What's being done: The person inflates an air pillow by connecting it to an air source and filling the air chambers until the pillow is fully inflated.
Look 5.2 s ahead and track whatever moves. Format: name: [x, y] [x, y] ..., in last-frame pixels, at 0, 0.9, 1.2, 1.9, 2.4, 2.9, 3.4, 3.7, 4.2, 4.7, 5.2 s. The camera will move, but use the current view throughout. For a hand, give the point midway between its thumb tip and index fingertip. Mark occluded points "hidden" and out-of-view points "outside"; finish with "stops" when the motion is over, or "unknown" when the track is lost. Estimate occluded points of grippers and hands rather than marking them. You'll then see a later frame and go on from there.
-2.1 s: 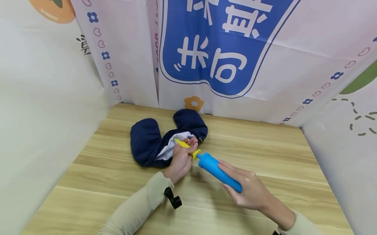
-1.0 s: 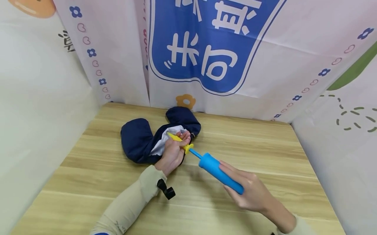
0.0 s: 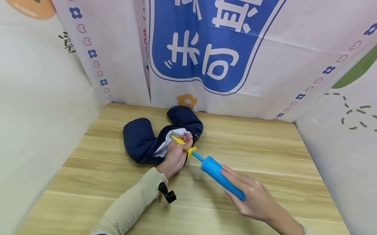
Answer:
blue hand pump with yellow nozzle: [217, 173] [211, 167] [236, 181] [214, 171] [228, 181] [210, 173] [225, 178] [206, 170] [233, 184] [207, 171] [239, 185]
left hand: [183, 137] [182, 136] [183, 137] [183, 142] [186, 143] [184, 144] [186, 143] [187, 146] [185, 142] [186, 146] [187, 143]
right hand: [217, 180] [210, 174] [237, 189] [213, 178] [228, 187] [211, 180] [226, 185] [206, 176] [233, 191] [208, 179] [238, 193]

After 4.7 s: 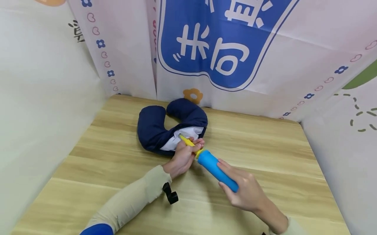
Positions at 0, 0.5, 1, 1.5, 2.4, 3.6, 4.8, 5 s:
blue hand pump with yellow nozzle: [213, 166] [244, 181] [213, 160] [240, 177] [243, 176] [221, 167] [220, 164] [223, 163]
left hand: [192, 141] [193, 138] [194, 134] [195, 134] [196, 132] [196, 140] [200, 142] [193, 145]
right hand: [214, 174] [244, 189] [213, 167] [240, 185] [245, 185] [222, 173] [220, 168] [225, 169]

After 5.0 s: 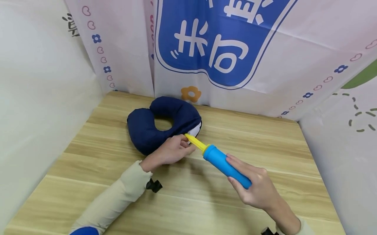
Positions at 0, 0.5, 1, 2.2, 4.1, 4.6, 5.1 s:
navy U-shaped inflatable neck pillow: [166, 134] [165, 133] [168, 128] [165, 128] hidden [170, 139] [171, 141]
blue hand pump with yellow nozzle: [220, 162] [219, 165] [217, 163] [216, 155] hidden [269, 152] [261, 148]
left hand: [190, 144] [178, 142] [175, 133] [176, 133] unknown
right hand: [222, 168] [220, 171] [217, 168] [207, 151] unknown

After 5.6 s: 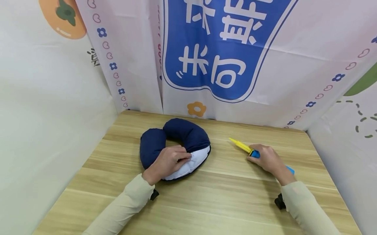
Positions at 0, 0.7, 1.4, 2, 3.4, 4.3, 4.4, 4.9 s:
left hand: [186, 158] [185, 158] [185, 158] [185, 158] [185, 160] [181, 160] [179, 159] [173, 158]
right hand: [243, 151] [224, 150] [196, 159] [190, 160] [184, 162] [183, 163] stops

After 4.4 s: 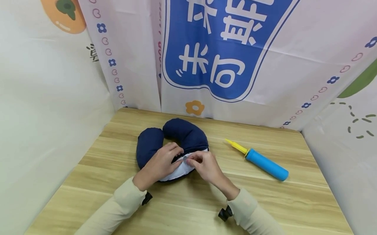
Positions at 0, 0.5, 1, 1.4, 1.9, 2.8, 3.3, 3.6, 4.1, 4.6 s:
navy U-shaped inflatable neck pillow: [175, 151] [174, 150] [174, 147] [173, 149] [172, 152] [174, 147] [181, 143] [180, 146] stops
left hand: [178, 157] [172, 156] [171, 151] [172, 158] [177, 166] [165, 156] [153, 140] [158, 163] [179, 171] [180, 171]
right hand: [182, 160] [180, 160] [177, 157] [186, 159] [202, 147] [202, 153] [183, 165] [179, 168] [179, 172] [179, 173]

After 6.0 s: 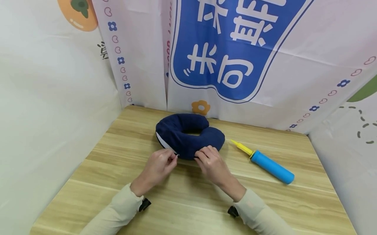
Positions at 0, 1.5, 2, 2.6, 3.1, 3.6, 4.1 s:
left hand: [171, 159] [164, 155] [167, 158] [159, 154] [156, 155] [164, 162] [161, 166]
right hand: [190, 156] [195, 158] [188, 156] [195, 159] [195, 153] [180, 154] [186, 162]

